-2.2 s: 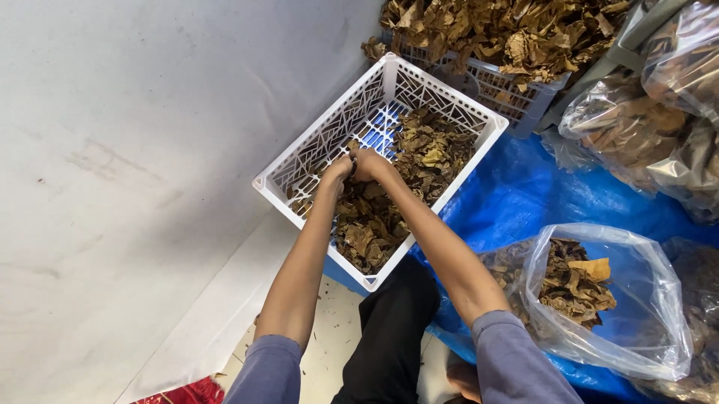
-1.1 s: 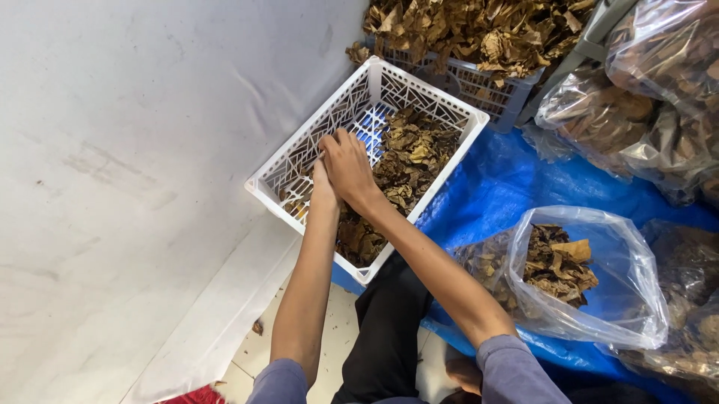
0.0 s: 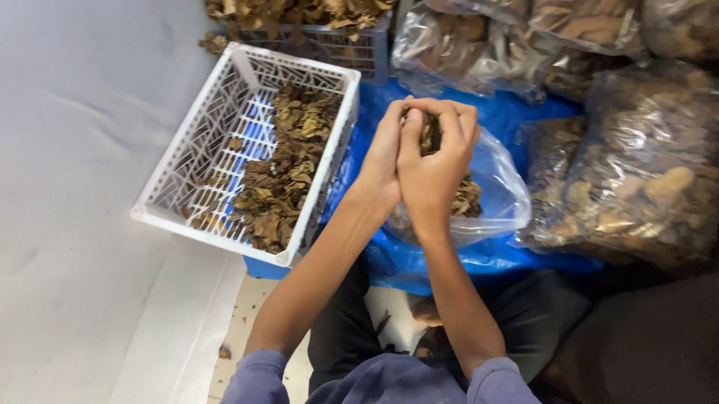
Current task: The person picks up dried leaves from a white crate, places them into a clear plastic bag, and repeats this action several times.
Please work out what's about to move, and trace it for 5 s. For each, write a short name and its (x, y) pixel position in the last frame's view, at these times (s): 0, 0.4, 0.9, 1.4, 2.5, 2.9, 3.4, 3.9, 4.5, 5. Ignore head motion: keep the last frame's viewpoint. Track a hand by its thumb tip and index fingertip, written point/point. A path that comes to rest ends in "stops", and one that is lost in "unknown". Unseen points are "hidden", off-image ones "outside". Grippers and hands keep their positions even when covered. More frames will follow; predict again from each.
open clear plastic bag: (477, 196) (477, 196) (477, 196) (477, 196) (432, 183) (435, 188) (441, 187) stops
handful of dried leaves: (427, 132) (454, 145) (446, 162) hidden hidden hidden hidden hidden hidden hidden
left hand: (407, 100)/(419, 111) (444, 108)/(461, 126) (456, 121)/(455, 128) (450, 153)/(458, 146) (449, 191)/(450, 185) (451, 196)/(454, 194) (420, 178)/(422, 180) (403, 193)/(400, 169) (235, 178)/(229, 168) (246, 220)/(234, 198)
right hand: (411, 113)/(408, 106) (453, 129)/(457, 118) (451, 138)/(456, 124) (456, 172)/(458, 154) (502, 160)/(500, 162) (498, 167)/(494, 168) (485, 169)/(511, 134) (461, 167)/(500, 118) (326, 254)/(318, 216) (231, 164)/(226, 157)

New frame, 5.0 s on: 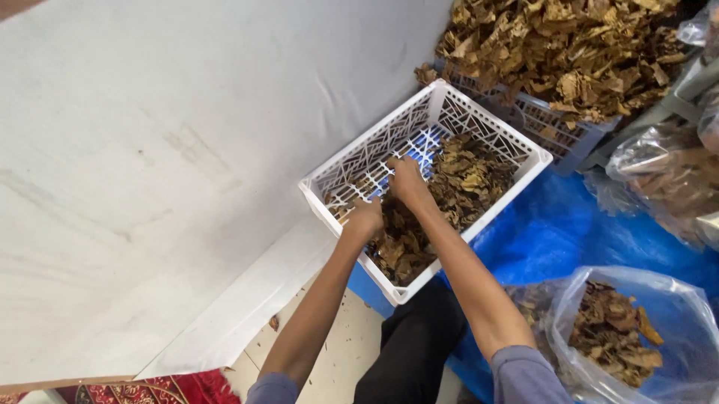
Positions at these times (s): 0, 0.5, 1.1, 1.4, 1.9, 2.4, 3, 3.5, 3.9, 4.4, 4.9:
left hand: (378, 228)/(376, 203) (388, 221)/(383, 205) (382, 207)/(376, 195) (382, 203)/(376, 190) (378, 195)/(367, 185) (379, 193)/(372, 188) (378, 190)/(377, 194) (384, 170)/(375, 182) (380, 169)/(374, 183) (378, 171)/(373, 183) (382, 180)/(380, 189)
right hand: (394, 175)/(392, 166) (399, 177)/(395, 159) (400, 185)/(398, 182) (393, 187)/(394, 179) (377, 190)/(384, 182) (386, 184)/(385, 176) (383, 198)/(380, 185) (381, 185)/(383, 179) (379, 197)/(380, 181) (379, 190)/(382, 179) (381, 218)/(382, 186)

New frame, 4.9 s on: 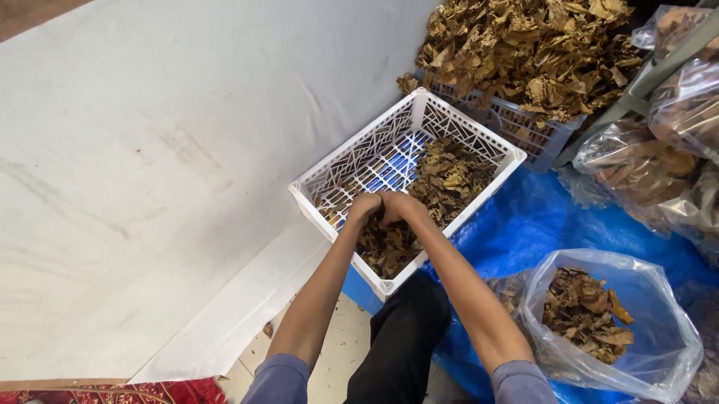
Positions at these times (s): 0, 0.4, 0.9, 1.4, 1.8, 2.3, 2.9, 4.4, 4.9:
handful of dried leaves: (379, 211) (382, 205) (384, 207) (385, 205) (383, 212) (387, 195) (377, 186) (634, 269) (635, 300)
left hand: (376, 196)/(375, 204) (380, 192)/(375, 200) (382, 193)/(378, 201) (382, 194)/(379, 206) (384, 194)/(386, 208) (383, 182)/(381, 196) (384, 163)/(388, 175) (626, 235)/(621, 241) (649, 286)/(648, 279)
right hand: (377, 233)/(376, 202) (383, 216)/(380, 202) (384, 220)/(382, 201) (385, 221)/(384, 206) (382, 224)/(386, 206) (384, 201)/(386, 191) (366, 184)/(373, 173) (670, 262)/(670, 249) (652, 306)/(657, 270)

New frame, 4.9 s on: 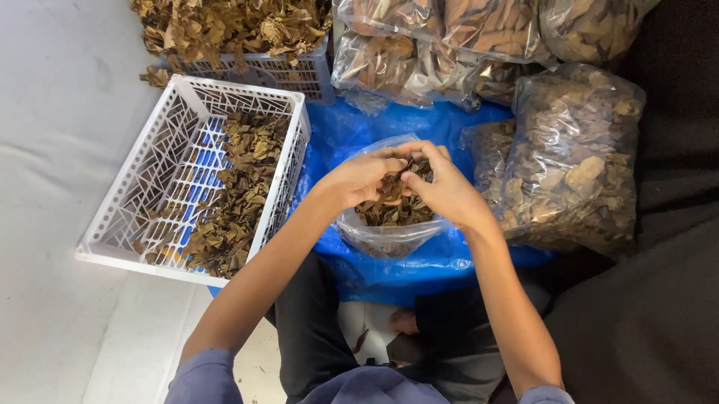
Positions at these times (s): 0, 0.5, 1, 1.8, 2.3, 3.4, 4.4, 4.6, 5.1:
handful of dried leaves: hidden hidden hidden hidden (223, 224) (212, 212) (189, 195) (215, 178) (378, 168)
left hand: (406, 161)/(411, 154) (398, 174)/(405, 158) (395, 167)/(410, 145) (212, 248)/(198, 216) (229, 247)/(213, 222) (201, 204)/(202, 203) (181, 180)/(200, 178) (208, 161)/(226, 158) (369, 144)/(377, 144)
right hand: (404, 177)/(397, 147) (407, 184)/(398, 156) (412, 185)/(403, 159) (223, 240)/(207, 211) (228, 236)/(207, 215) (215, 213)/(202, 201) (186, 198)/(175, 177) (212, 185)/(199, 158) (381, 169)/(374, 138)

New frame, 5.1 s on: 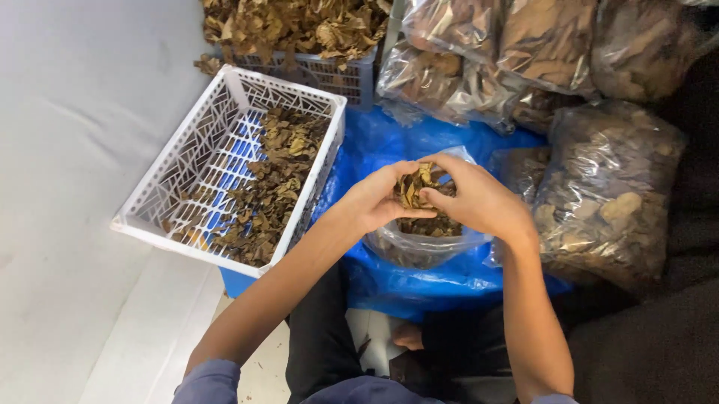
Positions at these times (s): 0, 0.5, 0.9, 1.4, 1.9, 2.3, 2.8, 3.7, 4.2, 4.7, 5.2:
open clear plastic bag: (425, 222) (425, 222) (425, 222) (419, 207) (413, 211) (411, 215) (412, 220) (410, 228) (414, 227) (413, 225) (416, 220)
handful of dried leaves: (419, 187) (435, 197) hidden hidden hidden hidden hidden hidden hidden hidden hidden
left hand: (413, 164)/(417, 165) (439, 185)/(439, 162) (433, 181)/(436, 164) (440, 208)/(450, 197) (431, 216)/(437, 207) (422, 225)/(425, 224) (417, 218)/(431, 220) (430, 235)/(429, 233) (423, 216)/(429, 211) (418, 209)/(425, 203) (416, 203)/(416, 205)
right hand: (427, 189)/(421, 159) (447, 203)/(439, 173) (461, 195)/(462, 179) (473, 190)/(459, 181) (469, 180)/(449, 173) (463, 188)/(442, 183) (464, 197)/(446, 194) (457, 204)/(435, 202) (469, 200)/(446, 196) (468, 198)/(445, 192) (469, 194)/(445, 187)

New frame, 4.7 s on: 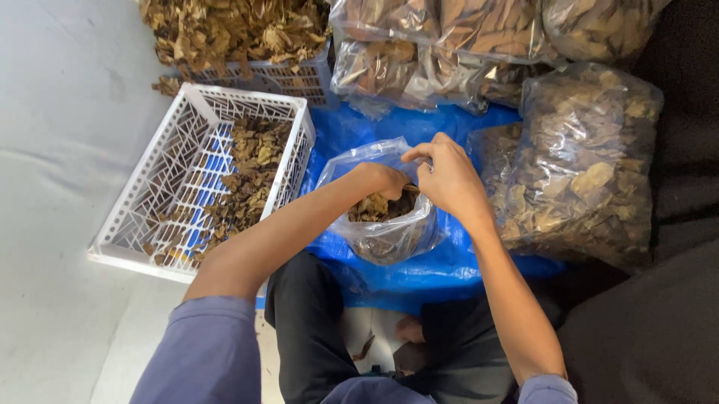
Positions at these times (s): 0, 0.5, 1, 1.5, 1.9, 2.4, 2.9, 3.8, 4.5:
open clear plastic bag: (379, 204) (379, 198) (378, 195) (377, 202) (399, 188) (395, 189) (385, 188) (383, 188) (372, 174)
left hand: (394, 187)/(403, 179) (392, 181)/(394, 183) (388, 185)/(389, 186) (332, 190)/(325, 156) (355, 187)/(354, 178) (371, 161)/(378, 159) (351, 156)/(362, 147) (349, 158)/(360, 150) (336, 148)/(341, 135)
right hand: (428, 167)/(405, 165) (427, 164)/(403, 160) (423, 156)/(408, 150) (393, 180)/(382, 160) (370, 212)/(371, 199) (384, 215)/(389, 206) (376, 202)/(374, 186) (386, 198)/(383, 180) (380, 179)/(366, 164)

